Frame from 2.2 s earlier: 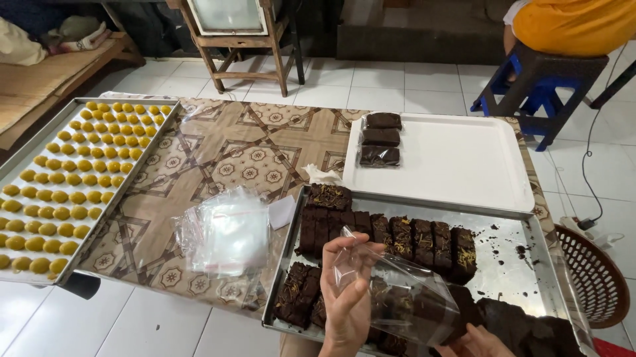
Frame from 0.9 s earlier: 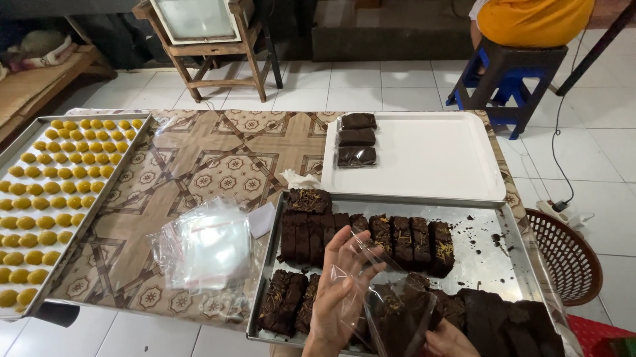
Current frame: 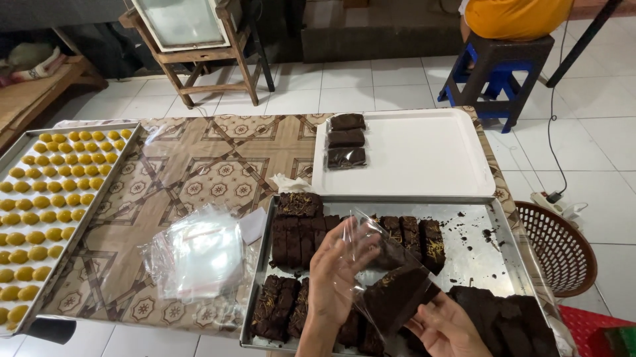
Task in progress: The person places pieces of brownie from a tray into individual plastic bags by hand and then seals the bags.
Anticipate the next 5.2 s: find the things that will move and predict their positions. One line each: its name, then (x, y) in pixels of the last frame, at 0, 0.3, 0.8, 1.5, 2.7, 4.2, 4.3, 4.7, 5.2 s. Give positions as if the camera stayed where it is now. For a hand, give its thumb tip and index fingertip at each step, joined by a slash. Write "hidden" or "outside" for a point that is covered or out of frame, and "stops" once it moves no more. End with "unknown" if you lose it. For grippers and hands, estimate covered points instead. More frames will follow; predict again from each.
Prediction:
dark brownie slice: (399, 296) (395, 293) (394, 275) (392, 266) (396, 258) hidden hidden hidden (391, 246)
clear plastic bag: (385, 275) (382, 272) (385, 254) (386, 243) (386, 239) (373, 239) (373, 238) (363, 244) (366, 242)
left hand: (344, 241)/(353, 219) (350, 234)/(364, 218) (396, 288)/(353, 240) (406, 288)/(407, 278) (392, 298)/(388, 289) (424, 307)/(424, 279) (423, 294)/(420, 270) (419, 280)/(423, 257) (426, 287)/(431, 271)
right hand: (424, 306)/(414, 282) (421, 302)/(409, 281) (419, 303)/(412, 275) (429, 286)/(408, 272) (407, 275)/(403, 254) unknown

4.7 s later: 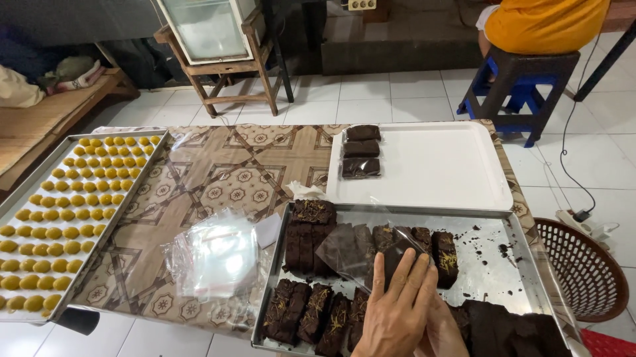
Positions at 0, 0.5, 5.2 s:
dark brownie slice: hidden (403, 255) (385, 250)
left hand: (430, 290)/(435, 267) (438, 297)/(443, 281) (445, 321)/(442, 315)

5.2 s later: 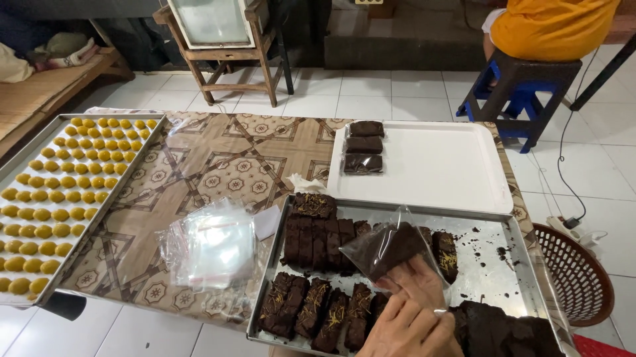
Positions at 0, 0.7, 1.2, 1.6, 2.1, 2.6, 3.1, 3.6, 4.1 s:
dark brownie slice: (390, 249) (386, 295) (398, 290) (402, 292) (407, 275) (407, 275) (417, 277) (411, 272) (414, 339)
clear plastic bag: (390, 252) (399, 290) (397, 274) (400, 278) (410, 263) (406, 266) (418, 265) (416, 262) (414, 323)
thin white adhesive backing strip: hidden hidden (393, 263) (402, 265) (425, 245) (411, 241) (416, 233) (427, 243) (407, 323)
left hand: (451, 323)/(449, 316) (365, 253)/(378, 255) (353, 263)/(369, 252) (370, 258)/(374, 264) (366, 255)/(371, 262) (384, 259)/(374, 236) (388, 256)/(394, 248) (378, 254)/(385, 252) (424, 283)/(426, 286)
right hand: (406, 324)/(386, 323) (438, 297)/(399, 249) (416, 271)/(404, 271) (425, 268)/(417, 270) (477, 239)/(476, 235) (416, 250)/(412, 246) (427, 251)/(420, 246) (457, 240)/(445, 232) (414, 269)/(407, 268)

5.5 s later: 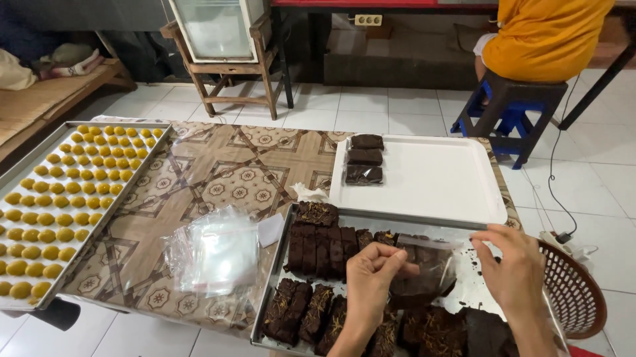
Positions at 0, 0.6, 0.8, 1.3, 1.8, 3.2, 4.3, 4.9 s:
dark brownie slice: (418, 283) (416, 285) (415, 286) (413, 289) (400, 291) hidden (416, 275) (417, 280)
clear plastic bag: (423, 267) (413, 291) (413, 293) (420, 278) (411, 278) (385, 242) (412, 259) (413, 264)
thin white adhesive backing strip: (435, 241) (441, 245) (443, 246) (447, 249) (523, 293) hidden hidden hidden
left hand: (404, 252)/(406, 259) (410, 264)/(414, 250) (409, 267)/(415, 256) (393, 270)/(397, 256) (377, 270)/(382, 256) (379, 249)/(381, 251) (383, 257)/(388, 250) (389, 255)/(386, 258)
right hand: (474, 245)/(476, 236) (411, 262)/(410, 246) (412, 256)/(412, 253) (467, 236)/(462, 241) (518, 269)/(511, 267) (370, 302)/(383, 271) (449, 265)/(445, 259) (443, 262)/(444, 258)

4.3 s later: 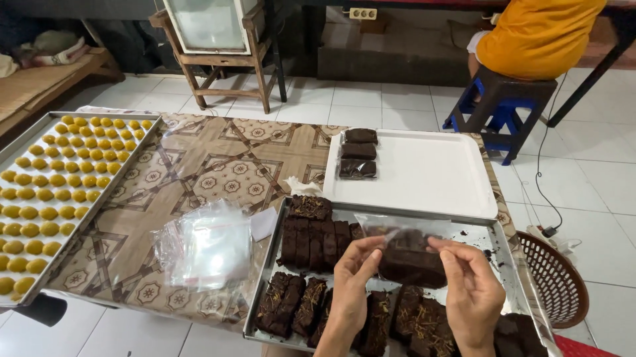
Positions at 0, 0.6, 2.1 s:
left hand: (379, 250)/(383, 243) (384, 248)/(381, 251) (379, 248)/(381, 258)
right hand: (445, 257)/(440, 251) (437, 255)/(438, 251) (458, 259)/(459, 257)

